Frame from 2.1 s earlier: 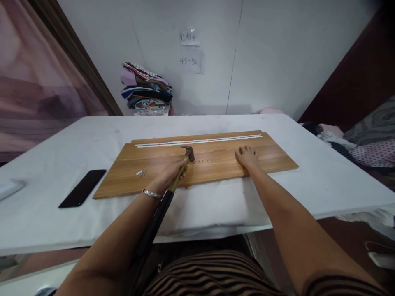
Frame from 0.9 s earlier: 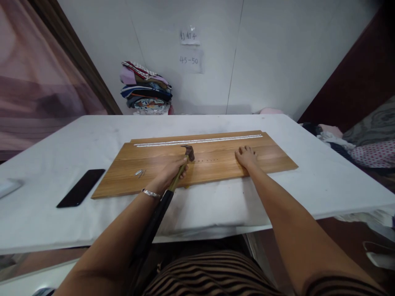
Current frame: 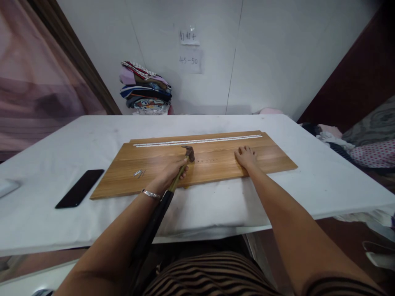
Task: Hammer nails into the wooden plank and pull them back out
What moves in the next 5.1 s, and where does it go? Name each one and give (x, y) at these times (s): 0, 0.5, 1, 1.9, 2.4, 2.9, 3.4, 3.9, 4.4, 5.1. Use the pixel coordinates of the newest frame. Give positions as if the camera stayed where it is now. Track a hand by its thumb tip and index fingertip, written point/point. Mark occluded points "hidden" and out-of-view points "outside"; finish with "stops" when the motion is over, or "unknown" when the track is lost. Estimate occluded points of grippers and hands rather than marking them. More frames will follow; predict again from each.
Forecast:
claw hammer with yellow and black handle: (169, 195) (177, 189) (210, 180) (212, 193) stops
left hand: (189, 158)/(187, 164) (187, 150)/(189, 155) (204, 147)/(204, 153) (181, 163)/(181, 160) stops
right hand: (237, 151)/(238, 151) (239, 150)/(239, 148) (199, 162)/(201, 167) (194, 174)/(198, 175) stops

